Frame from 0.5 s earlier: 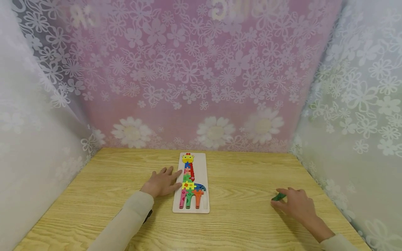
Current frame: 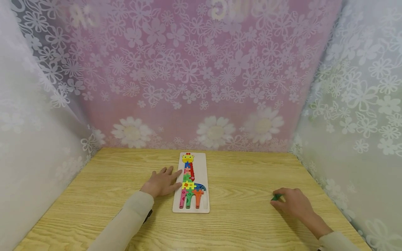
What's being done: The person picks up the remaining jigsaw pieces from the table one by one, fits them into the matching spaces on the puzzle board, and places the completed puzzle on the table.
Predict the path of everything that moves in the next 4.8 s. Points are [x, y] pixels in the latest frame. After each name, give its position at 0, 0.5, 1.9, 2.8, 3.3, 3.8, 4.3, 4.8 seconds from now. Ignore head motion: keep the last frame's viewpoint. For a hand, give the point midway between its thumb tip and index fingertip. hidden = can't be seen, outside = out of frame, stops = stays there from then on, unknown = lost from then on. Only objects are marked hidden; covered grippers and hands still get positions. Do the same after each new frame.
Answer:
dark green jigsaw piece: [276, 198] [270, 198] [241, 190] [225, 190] [214, 191] [209, 194] [206, 198] [205, 198]
right hand: [274, 199] [268, 200] [242, 194] [227, 193] [217, 195] [210, 198] [207, 201] [206, 202]

